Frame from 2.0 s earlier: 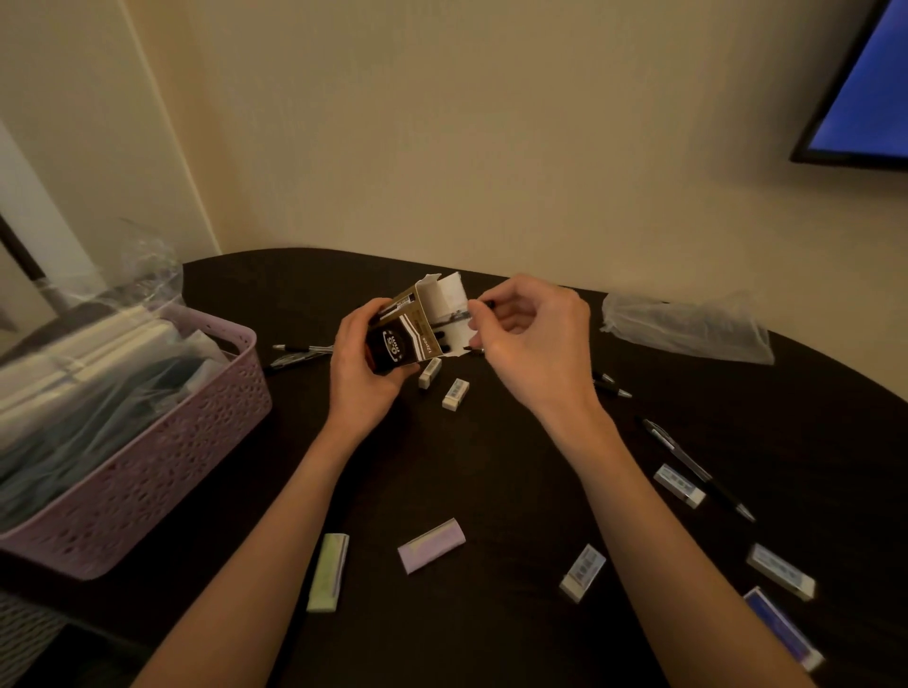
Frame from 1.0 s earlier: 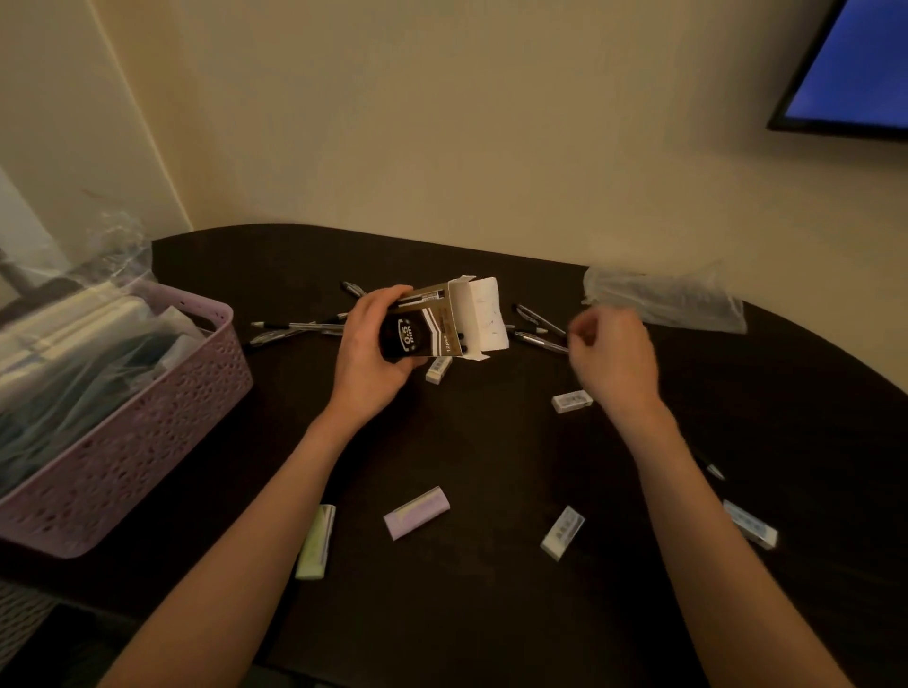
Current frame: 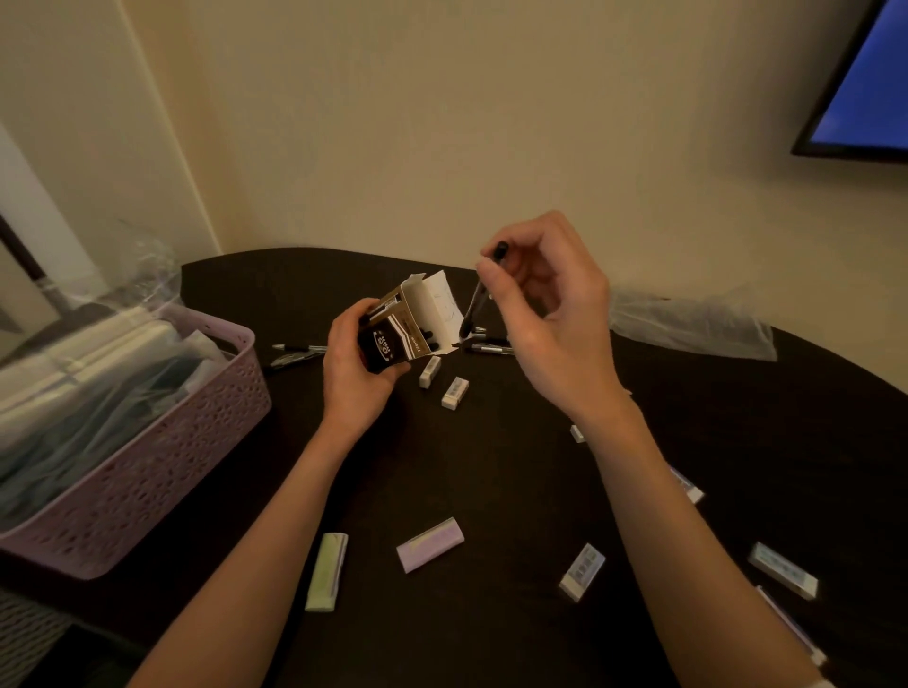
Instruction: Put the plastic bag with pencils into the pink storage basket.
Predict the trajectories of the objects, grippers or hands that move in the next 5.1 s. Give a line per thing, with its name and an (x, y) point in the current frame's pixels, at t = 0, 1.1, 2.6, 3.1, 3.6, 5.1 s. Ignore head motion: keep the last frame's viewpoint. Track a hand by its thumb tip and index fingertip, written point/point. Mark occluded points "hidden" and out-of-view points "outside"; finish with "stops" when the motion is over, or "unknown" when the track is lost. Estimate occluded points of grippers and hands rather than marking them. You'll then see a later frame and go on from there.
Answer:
black and gold pen box: (402, 325) (418, 334) (412, 327) (419, 332) (424, 337) (415, 338)
black ballpoint pen: (576, 380) (576, 380) (545, 252) (477, 279) hidden hidden
black ballpoint pen: (584, 359) (584, 359) (584, 359) (584, 359) (584, 359) (472, 299)
left hand: (408, 362)/(376, 299) (424, 367)/(400, 301) (417, 365)/(386, 303) (428, 370)/(400, 306) stops
right hand: (482, 262)/(485, 252) (444, 336)/(437, 326) (547, 233)/(567, 194) (471, 290)/(482, 263) (457, 313)/(447, 319) (446, 312)/(435, 283)

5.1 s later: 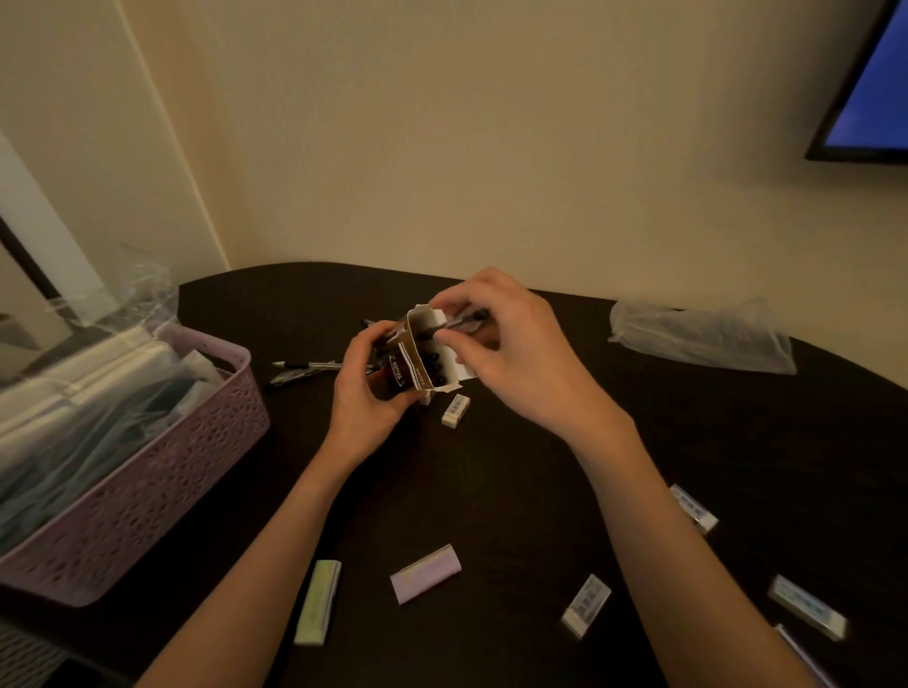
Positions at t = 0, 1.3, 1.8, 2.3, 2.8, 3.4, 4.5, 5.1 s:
black and gold pen box: (413, 355) (415, 359) (404, 348) (397, 345) (380, 337) (378, 343) (348, 327) (358, 328)
black ballpoint pen: (499, 368) (499, 368) (499, 368) (469, 353) (474, 230) (385, 289) hidden hidden
black ballpoint pen: hidden hidden (463, 342) (463, 342) (463, 342) (463, 342) (463, 342) (406, 334)
left hand: (425, 390)/(398, 324) (425, 391)/(402, 326) (410, 384)/(382, 321) (401, 380)/(374, 319) (390, 373)/(354, 313) (395, 373)/(360, 314) (363, 366)/(317, 311) (368, 365)/(328, 309)
right hand: (438, 331)/(426, 302) (445, 353)/(429, 348) (522, 365)/(510, 345) (485, 360)/(475, 344) (485, 209)/(474, 191) (394, 294)/(392, 277) (457, 346)/(443, 329) (439, 332)/(438, 322)

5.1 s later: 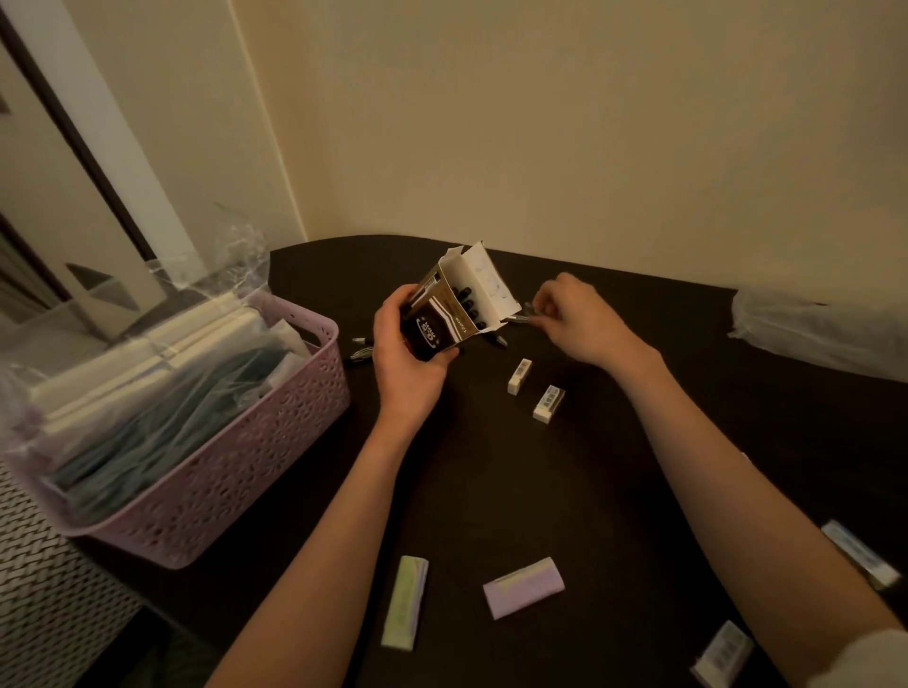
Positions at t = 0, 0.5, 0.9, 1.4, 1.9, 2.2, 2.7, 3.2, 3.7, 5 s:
black and gold pen box: (447, 306) (441, 305) (449, 313) (448, 312) (448, 318) (421, 302) (430, 301) (434, 299) (452, 302) (452, 310)
black ballpoint pen: (521, 316) (586, 170) (512, 240) (499, 246) hidden hidden hidden hidden hidden hidden
black ballpoint pen: (601, 337) (601, 337) (601, 337) (601, 337) (601, 337) (601, 337) (504, 317) (600, 140) (552, 181) hidden
left hand: (455, 347)/(417, 284) (454, 348)/(413, 284) (466, 351)/(429, 286) (463, 349)/(424, 286) (463, 353)/(428, 291) (438, 342)/(391, 285) (442, 342)/(396, 284) (450, 340)/(407, 279) (464, 345)/(426, 277) (462, 350)/(429, 287)
right hand: (531, 316)/(531, 305) (559, 150)/(573, 135) (472, 255)/(468, 243) (481, 257)/(472, 245) (475, 291)/(467, 293) (539, 244)/(524, 246) (527, 324)/(528, 317) (572, 160)/(638, 75) (501, 211)/(522, 174) (481, 278)/(475, 274)

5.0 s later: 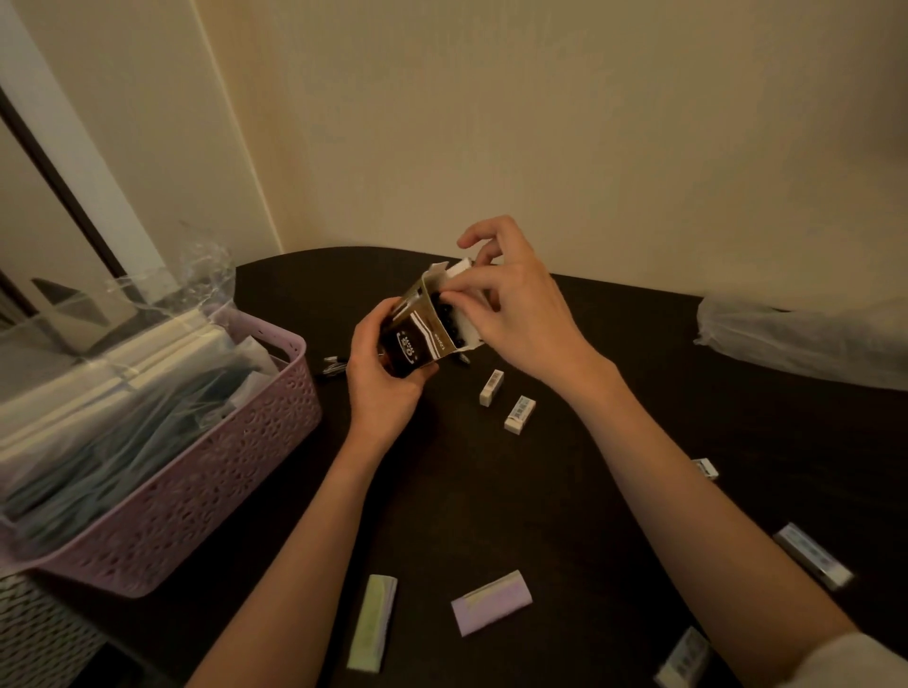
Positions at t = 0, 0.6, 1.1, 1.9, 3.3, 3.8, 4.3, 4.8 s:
black and gold pen box: (423, 323) (374, 299) (391, 298) (410, 312) (436, 330) (373, 290) (372, 292) (390, 310)
black ballpoint pen: (444, 344) (444, 344) (451, 297) (498, 188) (441, 284) hidden hidden hidden
black ballpoint pen: (335, 359) (335, 359) (335, 359) (335, 359) (335, 359) (335, 359) (411, 348) (489, 241)
left hand: (434, 363)/(399, 301) (396, 342)/(338, 290) (407, 343)/(351, 287) (418, 354)/(376, 291) (451, 371)/(418, 299) (404, 339)/(340, 286) (399, 340)/(337, 285) (409, 372)/(360, 301)
right hand: (447, 293)/(442, 288) (440, 323)/(446, 316) (461, 289)/(464, 274) (555, 175)/(562, 152) (447, 290)/(446, 276) (467, 305)/(455, 294) (416, 362)/(423, 353) (529, 271)/(534, 257)

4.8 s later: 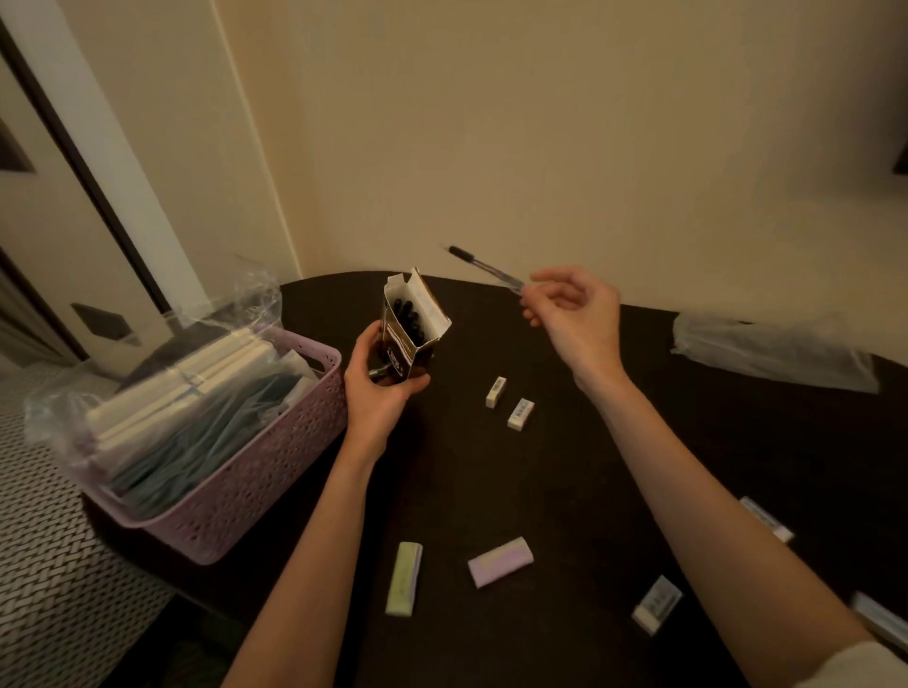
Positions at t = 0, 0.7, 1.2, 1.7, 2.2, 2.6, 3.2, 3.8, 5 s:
black and gold pen box: (410, 326) (426, 390) (440, 406) (434, 408) (426, 403) (421, 405) (391, 406) (363, 411) (398, 418)
black ballpoint pen: (492, 271) (511, 346) (457, 361) hidden hidden hidden hidden hidden hidden
black ballpoint pen: (379, 373) (379, 373) (379, 373) (379, 373) (379, 373) (379, 373) (379, 373) hidden (440, 355)
left hand: (426, 377)/(385, 319) (423, 446)/(402, 363) (444, 465)/(417, 378) (444, 467)/(415, 380) (438, 460)/(404, 376) (432, 464)/(400, 380) (406, 466)/(369, 396) (371, 479)/(346, 398) (398, 476)/(381, 389)
right hand: (525, 293)/(528, 282) (521, 338)/(523, 332) (460, 358)/(459, 338) (442, 370)/(430, 357) (432, 353)/(438, 346) (425, 355)/(424, 349) (380, 329)/(395, 330) (409, 385)/(393, 375) (426, 363)/(419, 352)

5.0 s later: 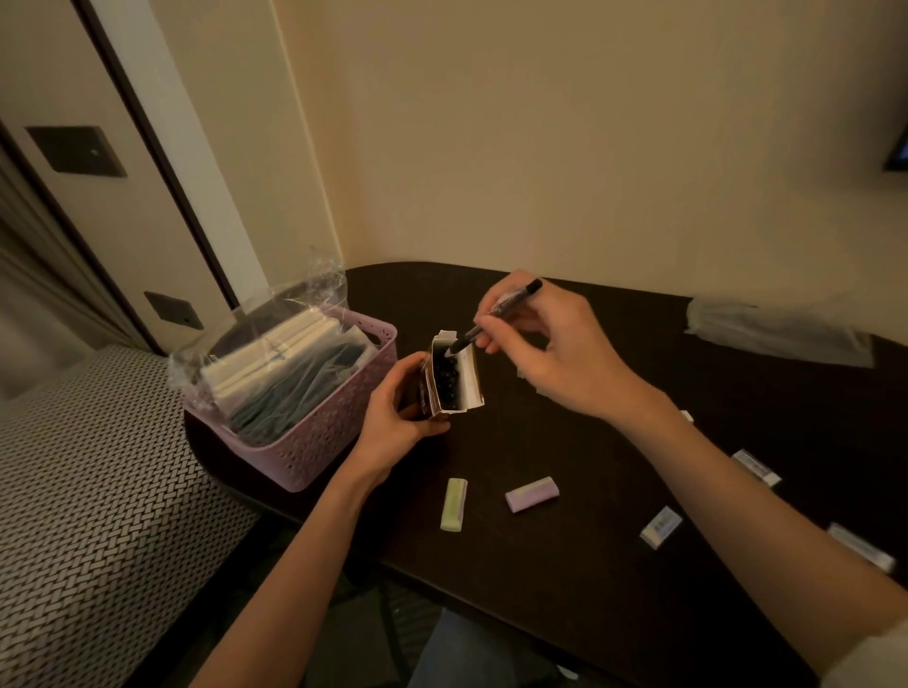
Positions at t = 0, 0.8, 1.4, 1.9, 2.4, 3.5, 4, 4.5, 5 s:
black and gold pen box: (447, 379) (466, 385) (475, 372) (487, 376) (478, 383) stops
black ballpoint pen: (492, 318) (488, 323) (496, 312) (493, 310) (467, 297) (463, 303) (470, 303) (469, 305) (469, 311)
left hand: (448, 425)/(433, 355) (461, 431)/(455, 362) (473, 428)/(461, 356) (485, 430)/(475, 358) (490, 419)/(475, 363) (484, 413)/(470, 344) (497, 390)/(475, 321) (498, 391)/(456, 283) (494, 394)/(463, 308)
right hand: (483, 323)/(477, 315) (471, 334)/(464, 330) (470, 325)/(475, 317) (477, 324)/(474, 322) (451, 297)/(461, 298) (460, 330)/(464, 306) (476, 327)/(469, 307) (475, 310)/(468, 292) (465, 291)/(459, 285)

